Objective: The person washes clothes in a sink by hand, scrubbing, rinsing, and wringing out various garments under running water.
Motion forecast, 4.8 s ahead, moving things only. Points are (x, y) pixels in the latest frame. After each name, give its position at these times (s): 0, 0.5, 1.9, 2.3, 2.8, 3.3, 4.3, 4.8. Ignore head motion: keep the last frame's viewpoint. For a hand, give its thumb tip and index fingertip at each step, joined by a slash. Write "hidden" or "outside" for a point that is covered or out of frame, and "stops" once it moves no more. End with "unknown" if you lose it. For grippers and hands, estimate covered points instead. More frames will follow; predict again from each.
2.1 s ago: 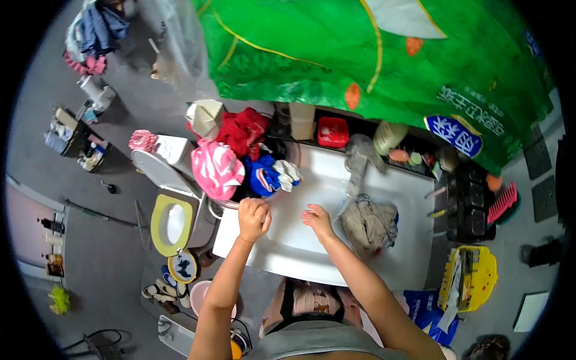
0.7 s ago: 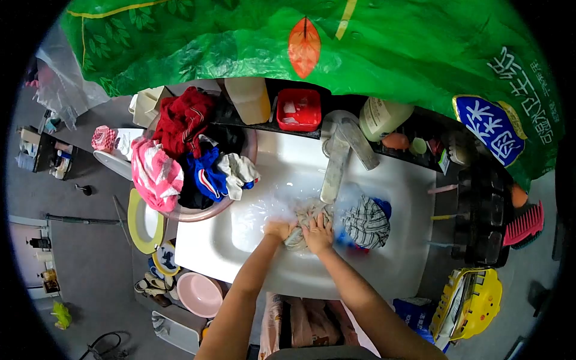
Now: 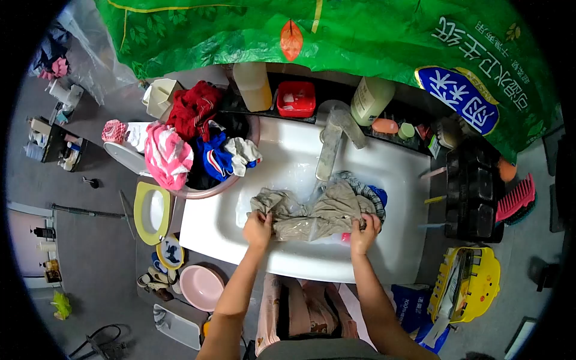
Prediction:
khaki shorts: (313, 212) (299, 214) (323, 218) (311, 228) (311, 246) (310, 222) (300, 208) (302, 229)
left hand: (268, 216)/(261, 217) (291, 220)/(292, 207) (319, 248)/(319, 240) (285, 220)/(283, 215) (241, 193)/(241, 184) (273, 206)/(265, 203) (297, 206)/(295, 202) (268, 196)/(270, 183)
right hand: (358, 223)/(366, 214) (302, 218)/(312, 202) (309, 226)/(315, 214) (322, 216)/(320, 207) (375, 210)/(383, 206) (355, 218)/(360, 205) (315, 214)/(316, 203) (345, 215)/(340, 201)

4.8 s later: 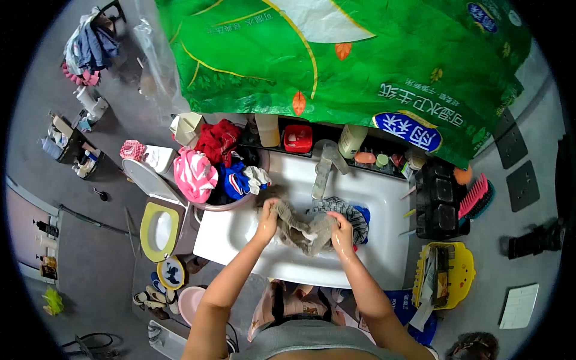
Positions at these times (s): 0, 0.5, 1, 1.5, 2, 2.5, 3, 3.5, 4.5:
khaki shorts: (302, 229) (303, 217) (277, 208) (302, 230) (302, 222) (303, 214) (304, 218) (310, 227) (307, 250)
left hand: (276, 208)/(278, 199) (294, 211)/(290, 191) (253, 208)/(266, 201) (282, 229)/(300, 250) (290, 216)/(304, 213) (303, 216)/(309, 215) (303, 210)/(315, 216) (305, 217)/(318, 219) (312, 235)/(307, 229)
right hand: (334, 223)/(330, 212) (323, 227)/(335, 206) (292, 221)/(308, 206) (318, 218)/(318, 207) (309, 226)/(309, 222) (307, 244)/(321, 215) (303, 235)/(309, 226) (333, 211)/(317, 215) (304, 221)/(308, 223)

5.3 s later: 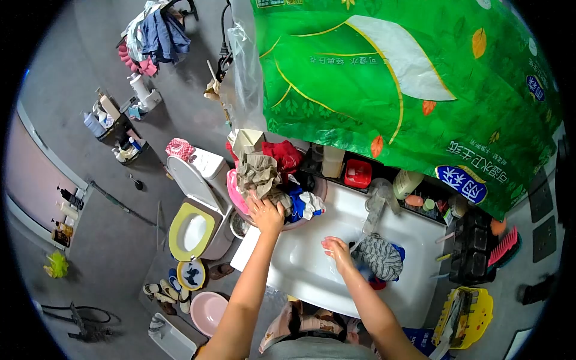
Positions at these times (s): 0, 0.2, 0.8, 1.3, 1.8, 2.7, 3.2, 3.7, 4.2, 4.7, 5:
gray plaid shorts: (379, 256) (379, 256) (367, 251) (354, 259) (340, 263) (350, 257) (357, 263) (368, 265) (379, 258) (354, 271) (364, 258)
left hand: (280, 203)/(261, 195) (278, 208)/(264, 199) (345, 266)/(344, 258) (324, 251)/(321, 251) (340, 268)/(339, 263) (319, 250)/(322, 239) (333, 259)/(329, 253) (339, 267)/(344, 257) (346, 238)/(349, 230) (318, 272)/(317, 262) (315, 228)/(321, 225)
right hand: (330, 240)/(326, 238) (336, 250)/(333, 249) (372, 271)/(376, 264) (369, 271)/(370, 274) (355, 275)/(358, 267) (360, 267)/(361, 265) (377, 268)/(386, 263) (357, 268)/(354, 266) (408, 260)/(412, 255) (382, 276)/(384, 272) (400, 257)/(401, 249)

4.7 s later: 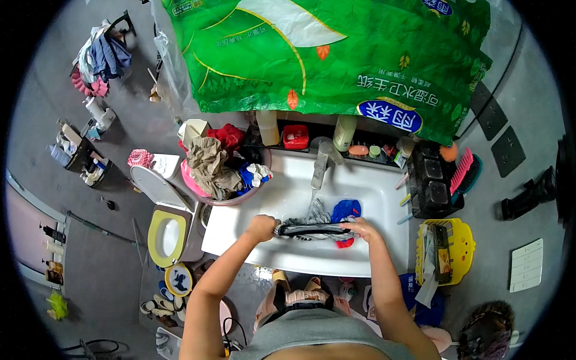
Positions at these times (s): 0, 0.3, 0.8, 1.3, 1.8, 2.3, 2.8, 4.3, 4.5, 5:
gray plaid shorts: (313, 227) (313, 207) (310, 214) (304, 220) (303, 215) (300, 212) (302, 211) (307, 209) (305, 208) (305, 216)
left hand: (278, 234)/(275, 225) (258, 187)/(262, 183) (267, 210)/(273, 200) (299, 214)/(291, 202) (293, 207)/(284, 192) (307, 213)/(300, 207) (330, 225)/(323, 225) (315, 212)/(310, 207) (314, 211)/(307, 203) (301, 209)/(304, 217)
right hand: (341, 226)/(346, 223) (350, 199)/(350, 194) (351, 203)/(346, 207) (318, 217)/(328, 208) (317, 217)/(331, 208) (320, 214)/(320, 212) (324, 213)/(312, 213) (314, 208)/(306, 208) (316, 203)/(308, 201) (306, 212)/(308, 212)

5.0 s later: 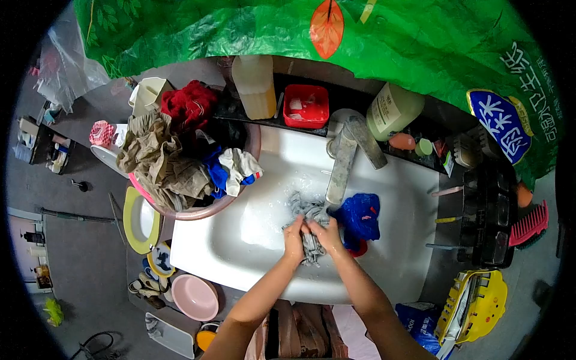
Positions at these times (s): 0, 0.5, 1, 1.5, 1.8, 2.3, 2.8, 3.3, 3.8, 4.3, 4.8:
gray plaid shorts: (309, 227) (319, 228) (305, 220) (308, 223) (308, 225) (307, 226) (276, 222) (276, 218) (286, 224) (287, 224) (274, 218)
blue underwear with red waistband: (359, 219) (359, 219) (359, 219) (359, 219) (359, 219) (359, 219) (354, 222) (353, 229) (353, 229) (353, 231) (332, 226)
round metal drain stopper: hidden hidden hidden hidden hidden hidden hidden (321, 205) (374, 174) (378, 159) (378, 159)
left hand: (305, 219)/(308, 231) (317, 207)/(318, 204) (332, 220)/(324, 212) (319, 222)/(321, 233) (312, 215)/(314, 209) (313, 220)/(309, 212) (260, 218)/(255, 213) (289, 219)/(285, 201) (299, 229)/(292, 220) (308, 231)/(315, 214) (281, 209)/(278, 198)
right hand: (311, 222)/(312, 218) (342, 211)/(336, 214) (335, 209)/(321, 207) (321, 214)/(320, 212) (306, 249)/(311, 238) (323, 224)/(316, 218) (335, 240)/(337, 236) (314, 212)/(318, 205) (372, 179)/(379, 175) (356, 218)/(368, 206) (344, 229)/(353, 218)

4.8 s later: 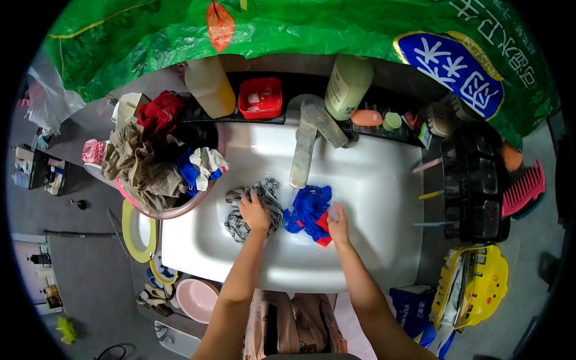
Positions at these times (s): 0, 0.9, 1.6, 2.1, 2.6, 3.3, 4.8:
blue underwear with red waistband: (310, 213) (299, 210) (303, 224) (291, 233) (272, 233) (277, 203) (280, 203)
left hand: (259, 201)/(254, 191) (303, 227)/(289, 220) (245, 205)/(249, 189) (290, 233)/(290, 215) (259, 246)/(258, 229) (276, 192)/(298, 190) (288, 201)/(296, 204)
right hand: (324, 215)/(334, 203) (310, 192)/(303, 194) (360, 201)/(363, 189) (306, 245)/(302, 238) (293, 207)/(292, 204) (303, 215)/(298, 209) (287, 232)/(291, 234)

